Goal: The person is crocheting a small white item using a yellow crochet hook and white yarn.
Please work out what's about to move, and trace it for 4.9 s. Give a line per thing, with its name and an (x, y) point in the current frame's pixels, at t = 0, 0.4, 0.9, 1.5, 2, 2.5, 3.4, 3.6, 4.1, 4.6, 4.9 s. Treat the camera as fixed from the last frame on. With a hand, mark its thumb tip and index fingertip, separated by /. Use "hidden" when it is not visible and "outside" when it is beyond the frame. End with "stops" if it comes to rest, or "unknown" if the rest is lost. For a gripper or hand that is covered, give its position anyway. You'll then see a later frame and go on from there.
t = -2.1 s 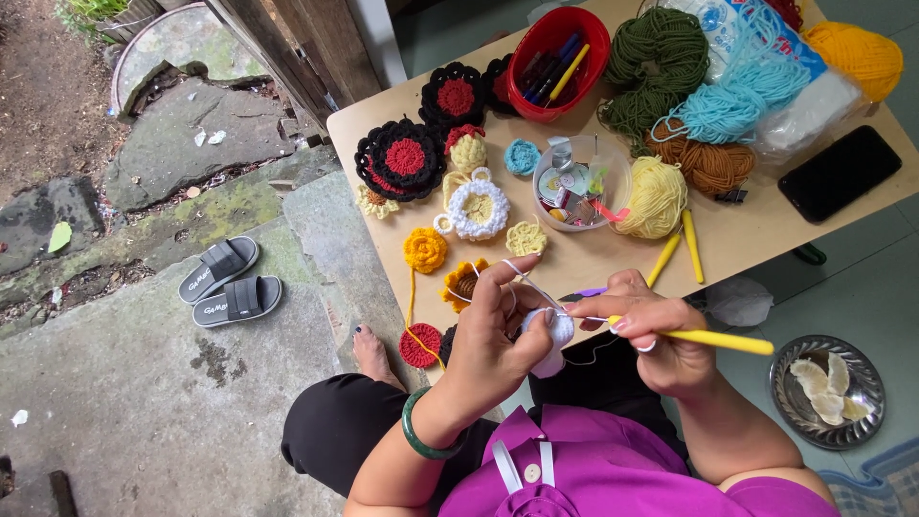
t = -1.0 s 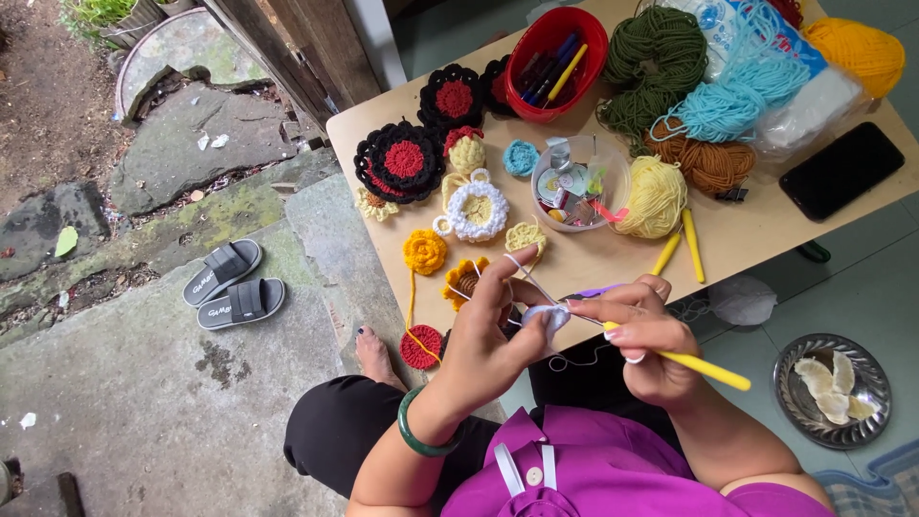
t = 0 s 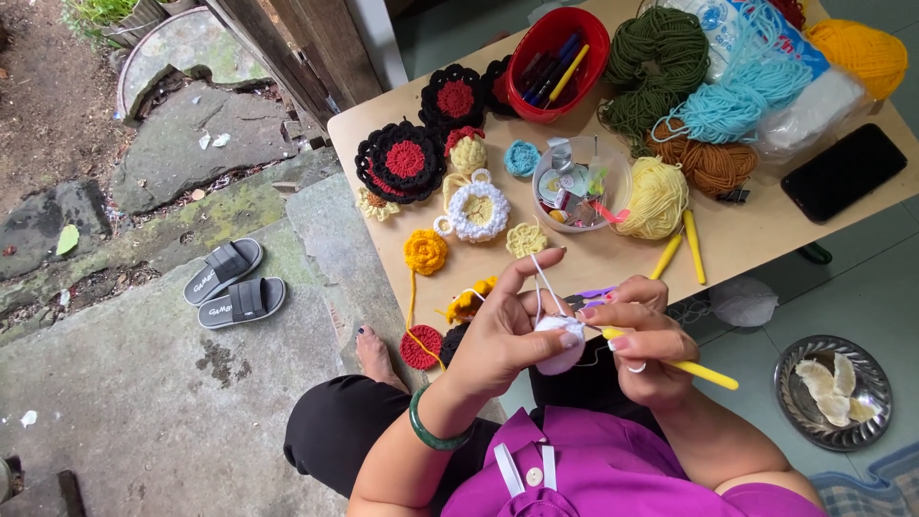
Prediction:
yellow crochet hook: (661, 359) (671, 343) (647, 340) (668, 307) (631, 375) (657, 365) (647, 372) (661, 348) (674, 322) (651, 336) (666, 311)
small white crocheted piece: (560, 345) (535, 334) (569, 343) (554, 346) (551, 322) (561, 352) (578, 348) (559, 335) (536, 336) (569, 337) (564, 332)
left hand: (573, 342)/(558, 254) (554, 334)/(552, 251) (573, 326)/(553, 255) (552, 319)/(540, 255) (547, 309)/(522, 252) (557, 330)/(541, 245) (587, 346)/(567, 259) (571, 333)/(552, 251) (550, 328)/(550, 250) (571, 327)/(554, 252) (559, 317)/(535, 243)
right hand: (632, 370)/(611, 357) (647, 354)/(626, 343) (627, 341)/(607, 335) (648, 316)/(624, 319) (589, 365)/(583, 348) (616, 370)/(600, 356) (607, 363)/(598, 365) (632, 358)/(614, 351) (657, 331)/(635, 331) (633, 343)/(607, 337) (647, 318)/(626, 316)

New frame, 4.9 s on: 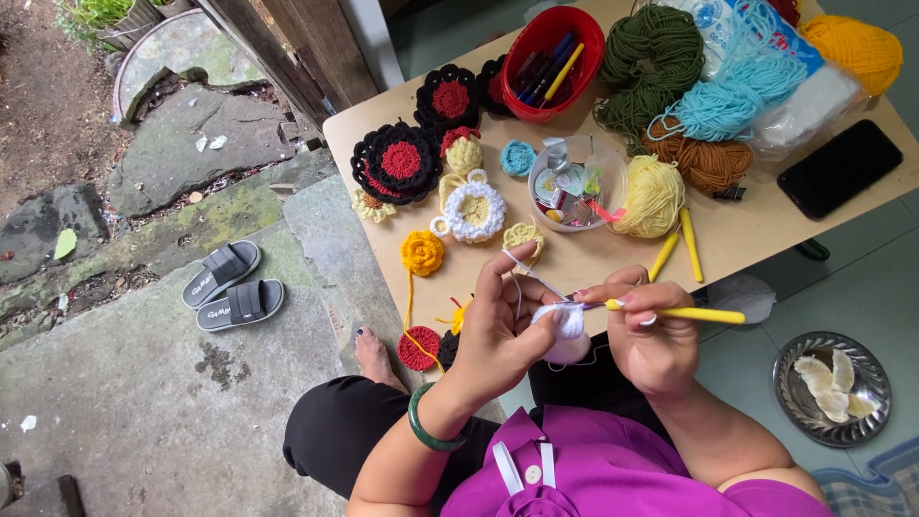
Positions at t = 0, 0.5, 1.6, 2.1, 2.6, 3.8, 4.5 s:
yellow crochet hook: (663, 310) (671, 300) (662, 367) (648, 340) (659, 363) (662, 323) (668, 331)
small white crocheted piece: (561, 332) (550, 340) (554, 346) (557, 331) (564, 357) (565, 328) (547, 332)
left hand: (556, 317)/(531, 243) (549, 319)/(527, 248) (548, 329)/(529, 239) (556, 330)/(533, 243) (577, 347)/(559, 256) (563, 320)/(539, 245) (543, 320)/(521, 249)
right hand: (644, 317)/(623, 316) (654, 310)/(630, 312) (623, 379)/(604, 357) (628, 348)/(603, 340) (630, 380)/(613, 366) (643, 329)/(619, 325) (635, 341)/(613, 331)

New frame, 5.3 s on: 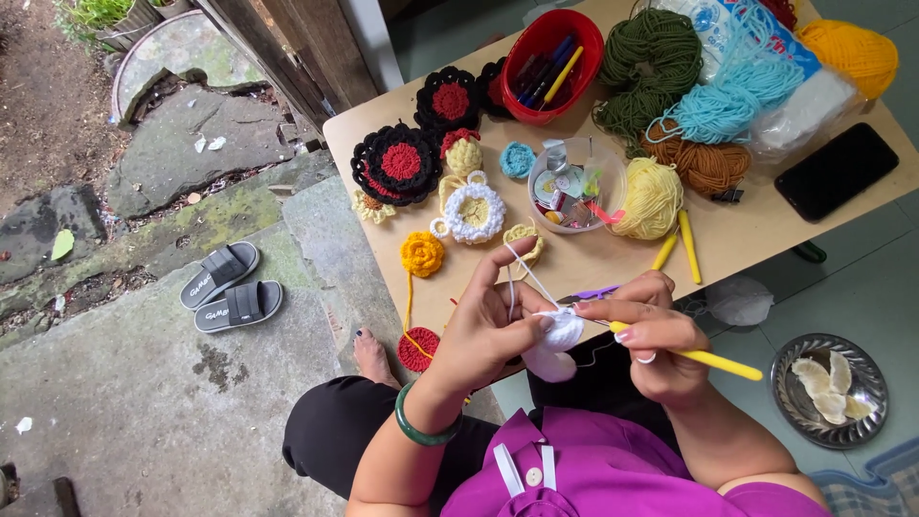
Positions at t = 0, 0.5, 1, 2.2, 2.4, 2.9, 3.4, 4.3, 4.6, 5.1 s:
yellow crochet hook: (672, 349) (640, 355) (660, 352) (665, 297) (674, 305) (629, 374) (665, 356) (648, 382) (660, 351) (657, 289)
small white crocheted piece: (554, 342) (561, 322) (550, 344) (555, 339) (548, 339) (553, 322) (560, 348) (563, 373) (547, 345) (539, 341)
left hand: (552, 325)/(534, 242) (559, 323)/(535, 247) (570, 338)/(545, 250) (553, 319)/(532, 245) (549, 318)/(528, 248) (555, 312)/(514, 246) (557, 331)/(537, 241) (587, 351)/(556, 255) (568, 336)/(539, 242) (559, 337)/(548, 245)
right hand: (637, 362)/(615, 346) (603, 352)/(592, 341) (634, 361)/(615, 352) (653, 302)/(629, 306) (652, 312)/(627, 315) (587, 360)/(586, 345) (623, 368)/(606, 352) (608, 379)/(601, 374) (634, 363)/(615, 349) (653, 295)/(633, 298)

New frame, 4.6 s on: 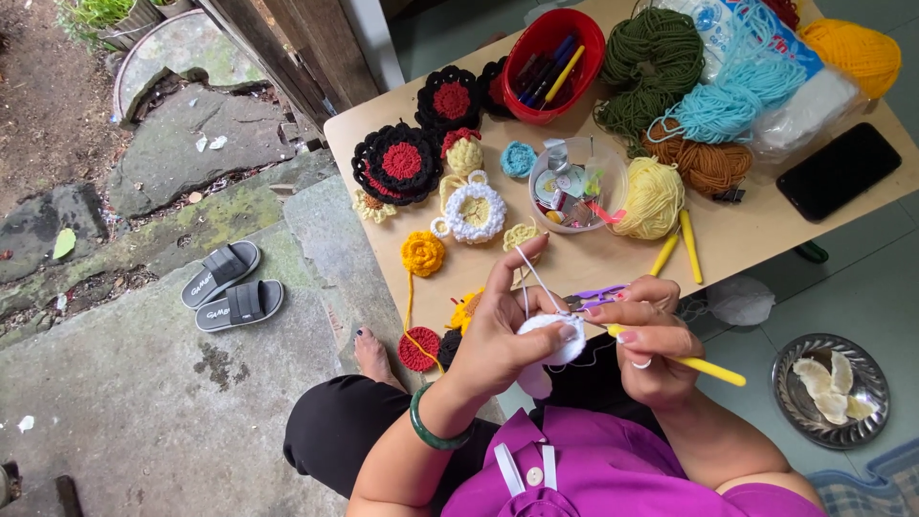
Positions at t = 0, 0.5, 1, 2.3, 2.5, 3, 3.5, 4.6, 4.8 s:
yellow crochet hook: (663, 352) (660, 290) (677, 326) (670, 296) (670, 295) (678, 320) (683, 326) (638, 382) (669, 373)
small white crocheted piece: (550, 346) (542, 342) (535, 341) (555, 346) (554, 354) (550, 354) (553, 351) (577, 365) (566, 366)
left hand: (571, 337)/(541, 242) (561, 338)/(550, 245) (557, 331)/(553, 244) (558, 323)/(538, 246) (553, 328)/(540, 249) (552, 331)/(542, 253) (552, 329)/(543, 253) (582, 330)/(544, 248) (575, 338)/(548, 244)
right hand: (637, 364)/(618, 350) (656, 296)/(636, 299) (653, 333)/(627, 324) (657, 300)/(637, 305) (659, 300)/(637, 305) (653, 331)/(628, 329) (650, 335)/(626, 330) (604, 364)/(603, 360) (624, 372)/(616, 358)

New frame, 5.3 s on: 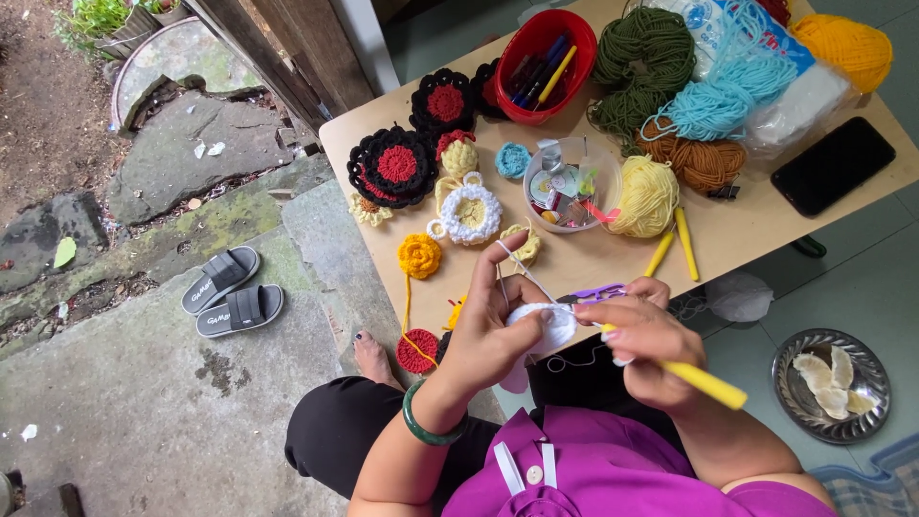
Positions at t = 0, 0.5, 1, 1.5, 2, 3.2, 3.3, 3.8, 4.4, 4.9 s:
yellow crochet hook: (661, 360) (673, 314) (635, 386) (668, 338) (665, 287) (663, 343) (657, 350) (622, 378) (673, 352) (633, 362)
small white crocheted piece: (543, 333) (549, 331) (554, 370) (536, 350) (539, 349) (550, 331) (553, 331) (559, 353) (546, 338) (558, 330)
left hand: (548, 320)/(524, 237) (551, 321)/(531, 242) (589, 349)/(568, 256) (557, 340)/(540, 245) (556, 347)/(554, 254) (546, 318)/(525, 246) (545, 316)/(521, 246) (567, 317)/(529, 244) (553, 328)/(530, 236) (558, 325)/(536, 245)
right hand: (621, 368)/(606, 348) (649, 323)/(624, 315) (598, 376)/(595, 373) (646, 351)/(626, 339) (664, 299)/(639, 301) (627, 347)/(609, 330) (617, 354)/(606, 334) (586, 359)/(589, 354) (638, 358)/(622, 339) (596, 354)/(589, 340)

